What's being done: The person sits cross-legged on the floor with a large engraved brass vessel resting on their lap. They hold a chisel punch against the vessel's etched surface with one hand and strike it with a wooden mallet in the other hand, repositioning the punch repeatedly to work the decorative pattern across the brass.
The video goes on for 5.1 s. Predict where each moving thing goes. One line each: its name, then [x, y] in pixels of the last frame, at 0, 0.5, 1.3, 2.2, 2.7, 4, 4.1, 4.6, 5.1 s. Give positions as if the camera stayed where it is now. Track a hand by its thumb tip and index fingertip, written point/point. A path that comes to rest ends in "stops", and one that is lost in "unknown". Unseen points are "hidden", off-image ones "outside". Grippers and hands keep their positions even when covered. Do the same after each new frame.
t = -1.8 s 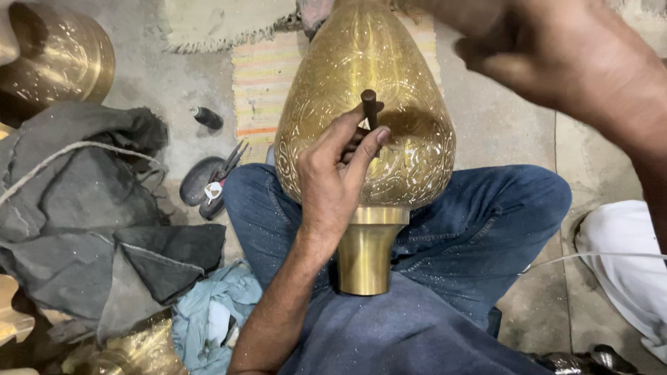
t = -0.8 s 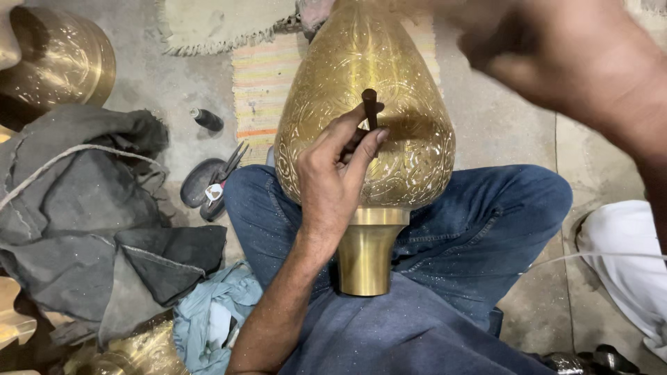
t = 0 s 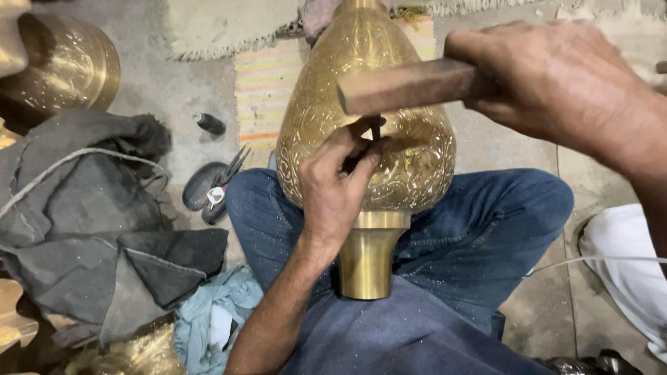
wooden mallet: [459, 79] [467, 65] [453, 39] [466, 68] [465, 68] [479, 43] [460, 78] [453, 78] [452, 79]
right hand: [472, 87]/[471, 60] [479, 75]/[483, 41] [463, 81]/[468, 39] [479, 75]/[479, 47] [486, 69]/[484, 53] [457, 89]/[458, 51] [473, 88]/[478, 58] [466, 74]/[466, 56] [471, 90]/[470, 61]

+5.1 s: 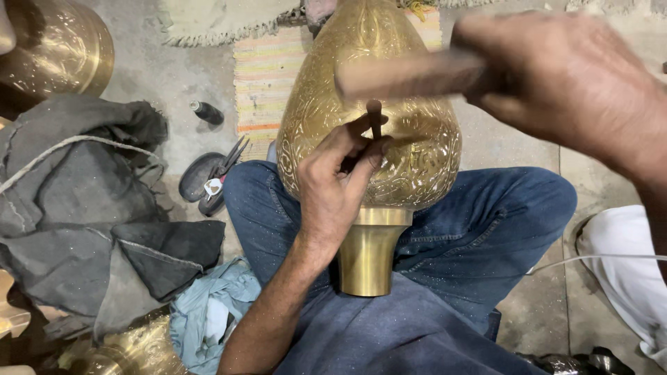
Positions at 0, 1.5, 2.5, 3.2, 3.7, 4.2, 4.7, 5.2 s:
wooden mallet: [461, 73] [518, 33] [491, 29] [464, 72] [468, 85] [470, 87] [472, 93] [476, 95]
dark metal chisel punch: [375, 123] [371, 126] [363, 133] [367, 137] [369, 137] [372, 140] stops
left hand: [381, 147]/[374, 130] [377, 151]/[366, 125] [373, 157]/[361, 131] [377, 157]/[364, 135] [378, 158]/[366, 135] [377, 158]/[368, 128] [376, 159]/[371, 127] [374, 163]/[371, 142]
right hand: [480, 85]/[481, 55] [473, 69]/[488, 53] [441, 59]/[450, 59] [482, 78]/[486, 58] [495, 85]/[499, 66] [471, 93]/[472, 70] [482, 98]/[483, 71] [484, 102]/[493, 77]

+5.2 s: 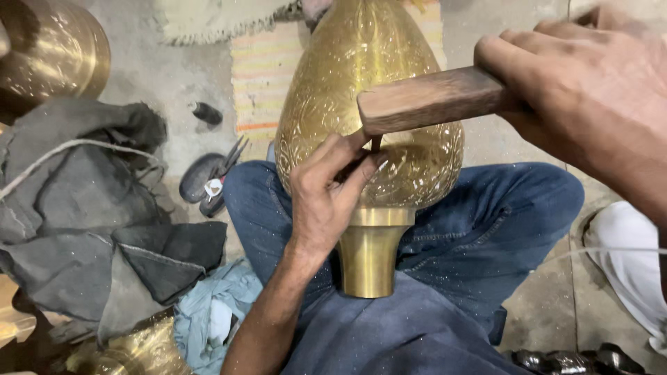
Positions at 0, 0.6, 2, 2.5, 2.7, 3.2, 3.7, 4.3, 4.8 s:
wooden mallet: [479, 91] [480, 48] [484, 107] [472, 130] [478, 126] [506, 77] [491, 99] [497, 99] [497, 99]
dark metal chisel punch: [376, 142] [380, 137] [372, 142] [402, 102] [405, 106] [404, 116] [405, 120] [403, 114] [406, 111]
left hand: [375, 162]/[372, 141] [378, 162]/[373, 132] [367, 158]/[366, 130] [397, 133]/[397, 101] [398, 138]/[400, 109] [399, 147]/[396, 115] stops
right hand: [488, 98]/[497, 72] [482, 99]/[495, 70] [496, 114]/[509, 91] [471, 146]/[483, 123] [475, 141]/[479, 108] [477, 96]/[494, 76] [484, 117]/[490, 76] [496, 118]/[509, 84] [490, 115]/[499, 81]

